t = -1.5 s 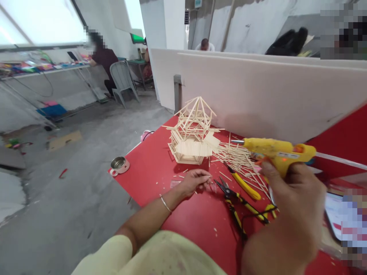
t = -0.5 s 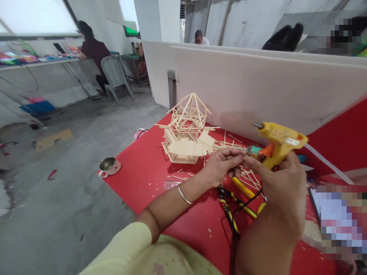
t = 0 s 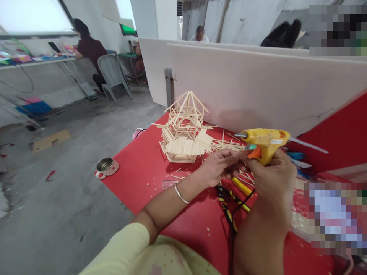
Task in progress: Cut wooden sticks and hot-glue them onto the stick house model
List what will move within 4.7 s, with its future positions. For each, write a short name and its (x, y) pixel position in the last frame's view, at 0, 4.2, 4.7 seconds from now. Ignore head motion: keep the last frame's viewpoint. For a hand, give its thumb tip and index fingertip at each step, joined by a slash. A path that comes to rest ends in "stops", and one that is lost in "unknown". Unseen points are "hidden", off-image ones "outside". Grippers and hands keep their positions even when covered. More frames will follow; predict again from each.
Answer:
yellow hot glue gun: (266, 141) (259, 136) (260, 136)
pink steel-lined mug: (107, 167) hidden (116, 172)

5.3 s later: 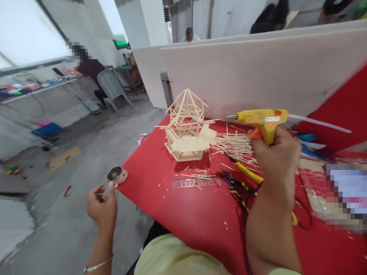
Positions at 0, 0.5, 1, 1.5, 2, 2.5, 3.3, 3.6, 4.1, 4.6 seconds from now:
yellow hot glue gun: (264, 121) (264, 120) (255, 130) (232, 144) (232, 147) (238, 142) (237, 142) (237, 142) (235, 143) (234, 144)
left hand: (114, 184)/(103, 184) (198, 160)/(194, 161) (216, 155)/(213, 156) (221, 159)/(217, 162) (221, 160)/(217, 162) (215, 161)/(213, 167) (218, 167)/(218, 168) (219, 167)/(218, 170) stops
right hand: (251, 135)/(256, 136) (256, 134)/(261, 138) (260, 144)/(259, 142) (245, 155)/(241, 151) (240, 158)/(237, 158) (248, 155)/(246, 154) (243, 153)/(243, 152) (245, 155)/(243, 154) (241, 154)/(239, 153) (240, 156)/(241, 156)

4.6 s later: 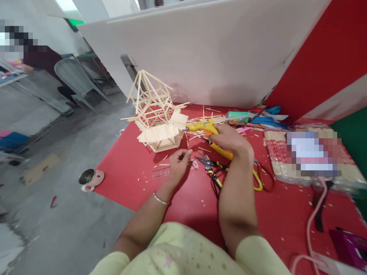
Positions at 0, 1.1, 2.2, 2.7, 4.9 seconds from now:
yellow hot glue gun: (204, 127) (199, 130) (208, 118) (205, 117) (190, 143)
short wooden stick: (188, 142) (184, 142) (187, 141) (188, 141) (171, 144)
left hand: (192, 151)/(191, 156) (191, 151)/(190, 157) (186, 150)/(174, 139) (187, 149)/(175, 139) (174, 147)/(175, 153)
right hand: (210, 138)/(211, 138) (206, 141)/(206, 141) (217, 129)/(216, 124) (219, 126)/(215, 122) (191, 155)/(193, 151)

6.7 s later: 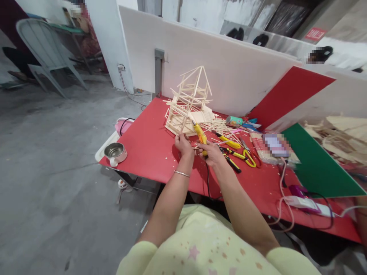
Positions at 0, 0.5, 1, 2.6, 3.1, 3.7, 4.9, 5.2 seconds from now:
yellow hot glue gun: (201, 135) (194, 132) hidden (284, 97) (241, 119) (236, 117) (237, 111) (236, 112)
short wooden stick: (183, 127) (182, 127) (183, 128) hidden hidden hidden (219, 117) (218, 118)

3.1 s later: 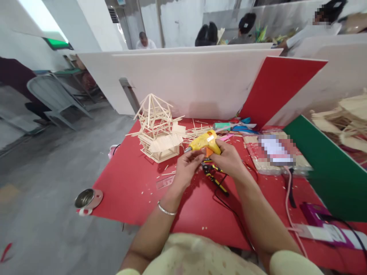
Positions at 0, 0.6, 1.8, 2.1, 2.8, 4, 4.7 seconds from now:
yellow hot glue gun: (206, 142) (204, 135) (201, 128) (201, 128) (201, 128) (203, 129) (208, 131)
left hand: (204, 156)/(202, 154) (204, 149)/(202, 153) (186, 142)/(187, 148) (186, 143)/(188, 149) stops
right hand: (209, 154)/(209, 151) (205, 146)/(207, 145) (204, 136)/(212, 132) (205, 135)/(211, 133) (205, 135)/(211, 132) (208, 137)/(214, 135) (212, 138)/(219, 137)

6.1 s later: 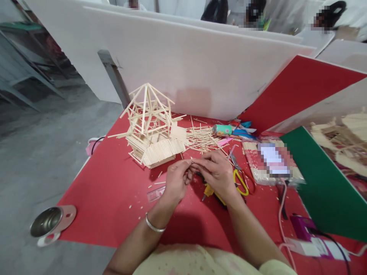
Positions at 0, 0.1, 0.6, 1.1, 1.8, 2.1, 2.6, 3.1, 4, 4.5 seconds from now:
short wooden stick: (192, 160) (192, 159) (187, 147) (185, 145) (185, 145) (186, 145) (186, 145) hidden hidden hidden
left hand: (191, 160)/(193, 166) (190, 160)/(194, 166) (185, 155)/(184, 157) (182, 153)/(182, 156) (181, 153)/(183, 153) (181, 154)/(184, 154) (180, 154)/(183, 154) (183, 164)/(184, 162) (153, 180)/(156, 180) (154, 179)/(156, 179)
right hand: (198, 163)/(193, 160) (197, 163)/(192, 160) (192, 151)/(190, 148) (190, 150)/(187, 147) (190, 153)/(186, 148) (192, 153)/(188, 148) (192, 153)/(187, 148) (215, 156)/(209, 147) (187, 173)/(185, 175) (184, 184)/(184, 186)

